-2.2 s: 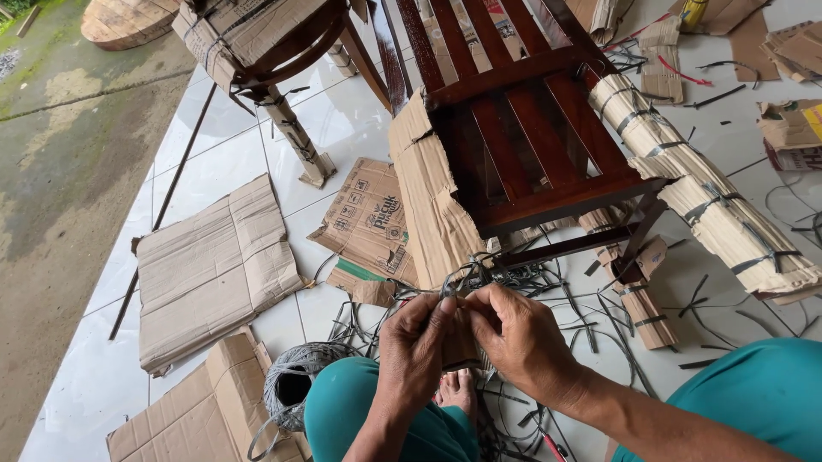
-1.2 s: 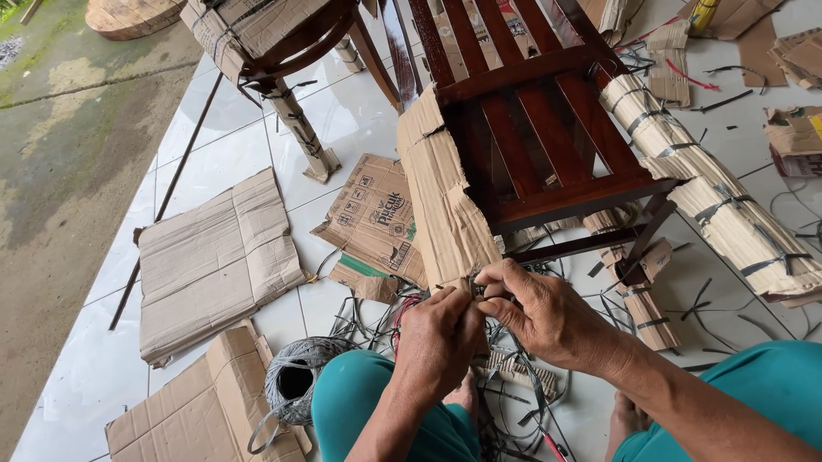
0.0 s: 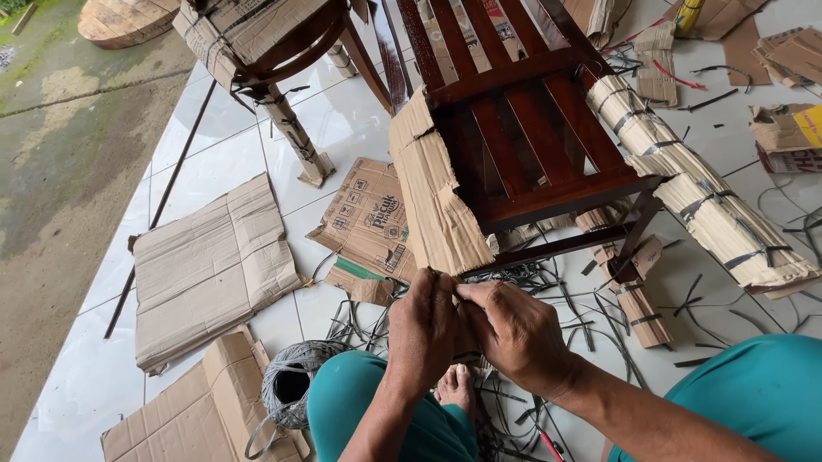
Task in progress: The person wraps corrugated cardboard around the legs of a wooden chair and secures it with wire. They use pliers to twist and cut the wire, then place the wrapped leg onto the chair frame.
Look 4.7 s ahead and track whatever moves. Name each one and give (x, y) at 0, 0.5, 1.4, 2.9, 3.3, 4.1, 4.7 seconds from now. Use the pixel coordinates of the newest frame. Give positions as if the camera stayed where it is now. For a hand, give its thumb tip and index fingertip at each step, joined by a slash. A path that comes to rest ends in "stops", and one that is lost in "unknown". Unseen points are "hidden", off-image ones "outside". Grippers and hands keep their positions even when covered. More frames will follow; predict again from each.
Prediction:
dark plastic tie string: (456, 298) (462, 302) (474, 310) (461, 322) (468, 304) (479, 297) (483, 288)
left hand: (447, 282)/(436, 308) (444, 290)/(441, 287) (476, 314)/(471, 317) (441, 306)/(427, 329) (461, 279)/(466, 296) (475, 307)/(484, 310) (469, 311)/(482, 314)
right hand: (468, 302)/(461, 289) (469, 307)/(462, 321) (472, 299)/(483, 315) (503, 241)/(512, 277) (509, 261)/(513, 295) (494, 268)/(501, 296) (487, 266)/(500, 270)

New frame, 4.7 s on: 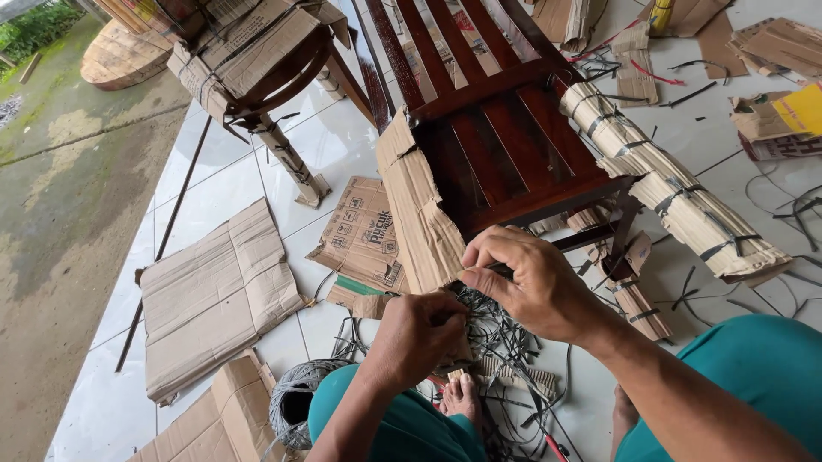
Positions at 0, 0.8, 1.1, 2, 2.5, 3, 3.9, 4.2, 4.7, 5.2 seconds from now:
dark plastic tie string: (464, 295) (440, 275) (436, 279) (461, 311) (453, 312) (437, 308) (434, 313) (432, 317) (420, 317) (410, 276)
left hand: (453, 319)/(468, 321) (447, 304)/(452, 330) (447, 315)/(439, 323) (445, 333)/(444, 329) (439, 335)/(435, 337) (426, 327)/(420, 344) (428, 328)/(432, 328) (432, 326)/(429, 326) (407, 332)/(395, 359) (387, 290)/(414, 332)
right hand: (463, 273)/(477, 277) (466, 318)/(473, 324) (456, 333)/(462, 340) (449, 331)/(426, 314) (440, 326)/(440, 318) (451, 311)/(453, 306) (470, 310)/(460, 302) (450, 321)/(451, 314) (475, 315)/(490, 330) (455, 303)/(471, 320)

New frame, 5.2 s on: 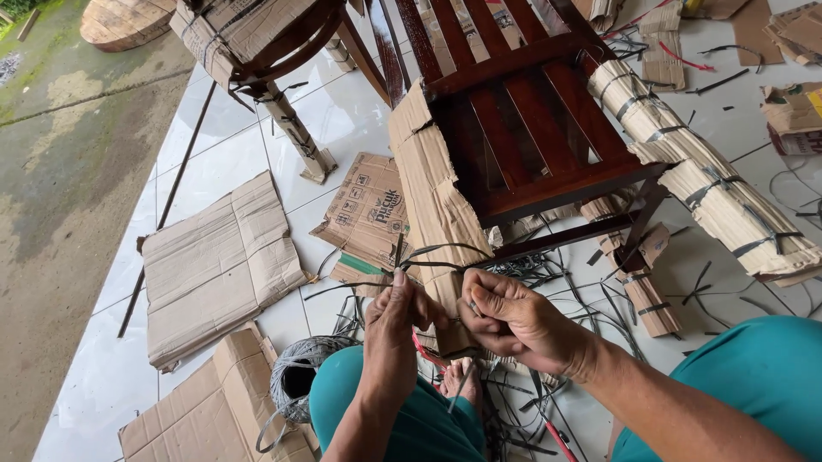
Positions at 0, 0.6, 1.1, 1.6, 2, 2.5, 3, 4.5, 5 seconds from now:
red utility knife: (557, 438) (557, 438) (557, 438) (549, 437) (578, 380) (585, 367) (509, 354) (562, 385) (539, 438)
dark plastic tie string: (424, 261) (417, 263) (423, 284) (458, 305) (446, 261) (455, 254) (463, 259) (453, 320) (453, 320)
left hand: (399, 274)/(425, 320) (387, 290)/(421, 313) (434, 335)/(431, 311) (472, 317)/(461, 320) (455, 297)/(452, 304) (447, 282)/(447, 251) (455, 291)/(464, 243) (377, 267)/(370, 259) (465, 239)/(460, 253)
right hand: (470, 292)/(486, 310) (506, 284)/(513, 302) (530, 402)/(564, 417) outside/(562, 434) (599, 389)/(587, 380) (587, 381)/(577, 364) (517, 371)/(516, 331) (596, 406)/(589, 405) (568, 387)/(563, 392)

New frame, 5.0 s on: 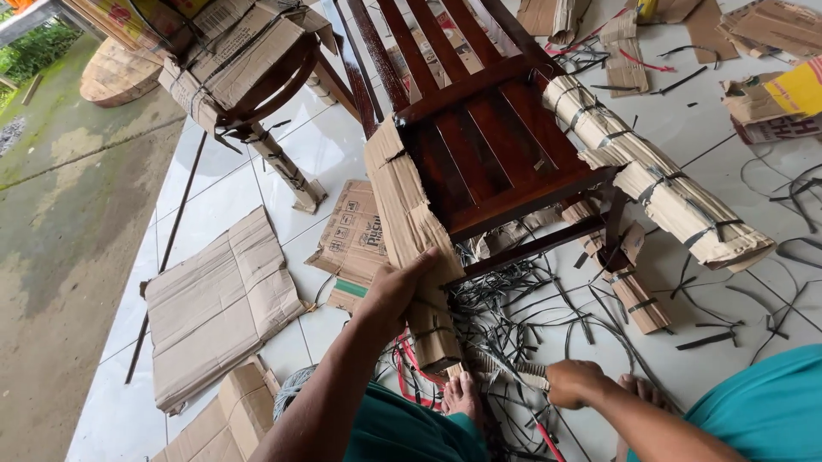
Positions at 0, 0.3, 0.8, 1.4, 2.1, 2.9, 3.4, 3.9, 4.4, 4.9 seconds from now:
dark plastic tie string: hidden hidden hidden hidden (460, 380) (426, 349) (434, 339) (319, 351) (476, 246) (447, 290)
long corrugated cardboard wrap: (414, 235) (410, 233) (412, 232) (414, 224) (416, 220) (429, 219) (411, 218) stops
left hand: (436, 251)/(436, 264) (448, 265)/(417, 266) (441, 266)/(430, 274) (436, 272)/(390, 256) (433, 273)/(417, 275) (450, 262)/(441, 269) (394, 273)/(404, 311) (252, 372)/(227, 350) (380, 279)/(402, 291) (423, 294)/(426, 305)
right hand: (563, 388)/(559, 393) (481, 280)/(482, 299) (450, 277)/(439, 274) (458, 320)/(428, 274) (457, 322)/(448, 315) (748, 359)/(775, 375) (794, 316)/(788, 319) outside/(821, 299) (489, 258)/(491, 266) (438, 302)/(434, 309)

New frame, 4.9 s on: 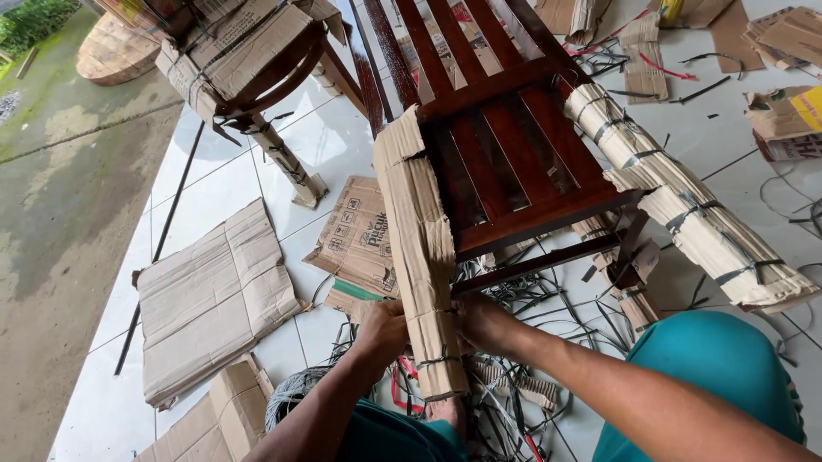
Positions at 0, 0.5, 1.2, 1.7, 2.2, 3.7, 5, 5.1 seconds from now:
dark plastic tie string: (452, 305) (464, 262) (430, 249) (424, 251) (405, 236) (413, 262) (419, 284) (419, 285)
left hand: (427, 309)/(429, 320) (375, 249)/(390, 260) (433, 255)/(430, 262) (438, 273)/(439, 285) (427, 260)/(437, 287) (418, 276)/(420, 279) (402, 285)/(396, 304) (395, 292)/(388, 311)
right hand: (442, 317)/(437, 325) (477, 263)/(480, 287) (444, 214)/(445, 240) (395, 228)/(405, 248) (430, 250)/(425, 236) (427, 274)/(434, 268) (439, 247)/(444, 261) (445, 250)/(452, 266)

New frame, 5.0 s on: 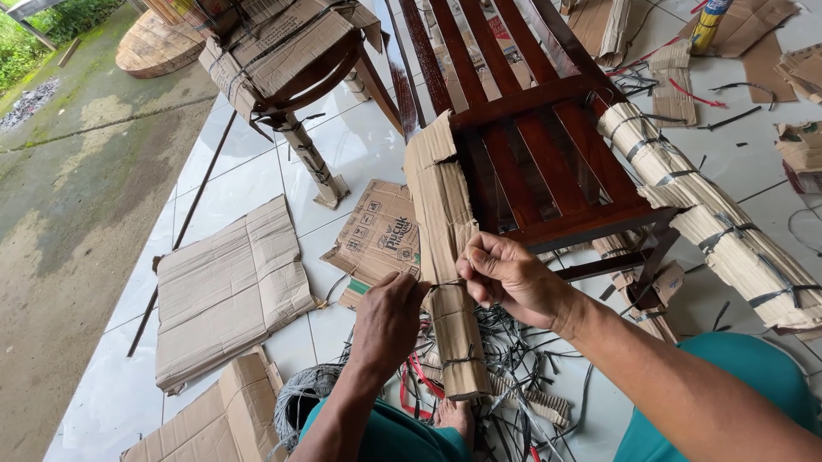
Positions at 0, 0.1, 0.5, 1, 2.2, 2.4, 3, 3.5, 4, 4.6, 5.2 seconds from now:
dark plastic tie string: (444, 284) (444, 285) (429, 285) (440, 286) (447, 237) (450, 237) (436, 255) (462, 274) (451, 253) stops
left hand: (427, 284)/(419, 302) (420, 290)/(410, 308) (400, 250)/(407, 278) (404, 244)/(405, 278) (461, 281)/(459, 258) (458, 278)/(458, 266) (449, 261)/(454, 266) (464, 276)/(469, 270) (471, 275)/(471, 283) (464, 266)/(467, 273) (448, 271)/(435, 242)
right hand: (468, 249)/(472, 263) (473, 253)/(478, 269) (445, 245)/(448, 268) (448, 246)/(453, 265) (456, 245)/(448, 265) (447, 236)/(440, 255) (458, 247)/(446, 248) (474, 252)/(469, 222) (474, 223)/(473, 192) (477, 280)/(457, 241) (456, 265)/(463, 260)

